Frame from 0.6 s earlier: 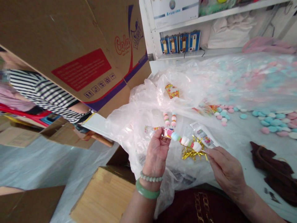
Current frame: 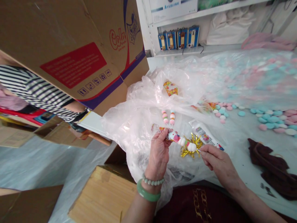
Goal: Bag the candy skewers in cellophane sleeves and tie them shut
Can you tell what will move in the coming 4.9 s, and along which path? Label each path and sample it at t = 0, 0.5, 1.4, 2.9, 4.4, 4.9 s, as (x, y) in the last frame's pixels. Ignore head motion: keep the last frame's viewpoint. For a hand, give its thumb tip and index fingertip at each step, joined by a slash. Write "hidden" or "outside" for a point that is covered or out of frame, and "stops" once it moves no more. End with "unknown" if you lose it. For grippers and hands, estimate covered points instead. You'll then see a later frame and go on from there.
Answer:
marshmallow candy skewer: (182, 142) (182, 142) (177, 140) (173, 137) (171, 134) (190, 127)
printed cellophane sleeve: (165, 133) (166, 134) (168, 131) (172, 135) (170, 133) (190, 126)
left hand: (167, 129)/(169, 131) (170, 131)/(171, 133) (170, 130)/(177, 131) (175, 131)/(177, 132) (187, 141)/(187, 137) (185, 137)/(185, 142)
right hand: (200, 152)/(199, 157) (198, 153)/(199, 155) (189, 153)/(192, 156) (191, 152)/(192, 159) (183, 141)/(183, 145) (185, 129)/(185, 128)

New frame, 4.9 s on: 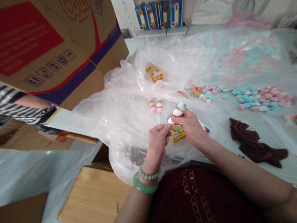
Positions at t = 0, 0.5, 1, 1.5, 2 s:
marshmallow candy skewer: (176, 114) (159, 114) (164, 115) (176, 116) (173, 117)
printed cellophane sleeve: (177, 113) (159, 113) (164, 113) (176, 114) (173, 115)
gold twist tie: hidden hidden (182, 119) (181, 120) (176, 124)
left hand: (172, 124)/(172, 130) (158, 126)/(157, 130) (165, 126)/(165, 129) (176, 126)/(176, 130) (173, 129)/(173, 133)
right hand: (171, 117)/(172, 115) (178, 126)/(177, 129) (184, 114)/(184, 116) (182, 120)/(181, 121) (180, 130)/(176, 129)

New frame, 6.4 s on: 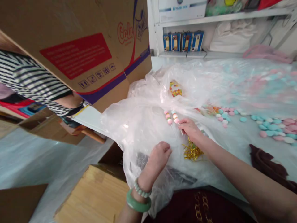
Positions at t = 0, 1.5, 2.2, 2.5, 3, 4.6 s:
marshmallow candy skewer: (176, 118) (220, 113) (204, 119) (204, 120) (212, 122) hidden
printed cellophane sleeve: hidden (215, 129) (197, 130) (196, 129) (196, 130) (193, 133)
left hand: (169, 149)/(172, 150) (214, 118)/(213, 122) (200, 131)/(197, 131) (203, 130)/(198, 132) (201, 128)/(201, 131) (197, 131)/(195, 136)
right hand: (178, 126)/(178, 125) (219, 132)/(216, 127) (205, 137)/(207, 140) (204, 138)/(205, 139) (206, 141)/(209, 141) unknown

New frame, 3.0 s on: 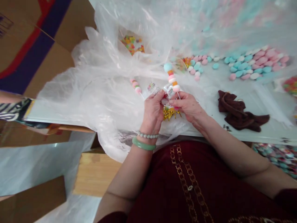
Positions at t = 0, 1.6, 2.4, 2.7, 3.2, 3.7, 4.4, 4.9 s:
marshmallow candy skewer: (172, 79) hidden (165, 83) (170, 85) (162, 97) (162, 99) (164, 98) (162, 100)
printed cellophane sleeve: (158, 93) (158, 98) (158, 97) (142, 95) (136, 95) (136, 96) (137, 97) (136, 95)
left hand: (165, 90)/(163, 94) (162, 94)/(161, 100) (163, 95)/(165, 98) (141, 94)/(142, 95) (134, 95)/(134, 94) (135, 96)/(134, 95) (136, 98)/(136, 95) (138, 94)/(139, 94)

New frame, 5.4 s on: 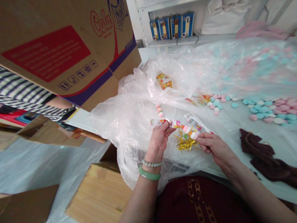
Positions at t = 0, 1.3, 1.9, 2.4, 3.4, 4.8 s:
marshmallow candy skewer: (186, 129) (182, 132) (180, 132) (182, 130) (180, 131) (182, 129)
printed cellophane sleeve: (165, 123) (164, 124) (162, 123) (168, 120) (169, 124) (172, 120)
left hand: (169, 122)/(170, 123) (170, 123)/(169, 124) (165, 123)/(165, 123) (173, 122)/(173, 123) (171, 120)/(172, 120) (179, 122)/(179, 123)
right hand: (196, 139)/(196, 142) (193, 141)/(193, 144) (194, 141)/(194, 145) (194, 139)/(194, 144) (192, 141)/(191, 144) (193, 138)/(188, 139)

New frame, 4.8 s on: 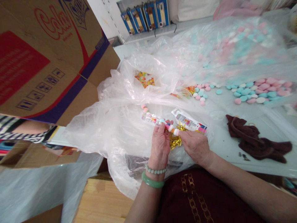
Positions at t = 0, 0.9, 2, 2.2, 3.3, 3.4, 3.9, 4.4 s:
marshmallow candy skewer: (169, 128) (162, 124) (157, 123) (154, 119) (157, 122) (155, 121) (153, 121) (165, 109)
printed cellophane sleeve: (158, 121) (157, 120) (152, 121) (153, 118) (156, 121) (154, 120) (151, 121) (165, 107)
left hand: (164, 122)/(165, 122) (160, 117)/(164, 119) (152, 118)/(157, 119) (155, 117)/(161, 119) (169, 124)/(170, 125) (166, 122)/(168, 127) (169, 122)/(172, 118) (166, 121)/(167, 126)
right hand: (181, 135)/(177, 136) (174, 133)/(176, 133) (173, 133)/(173, 138) (168, 132)/(167, 135) (174, 131)/(171, 135) (173, 133)/(169, 135) (167, 126)/(168, 130) (161, 116)/(163, 114)

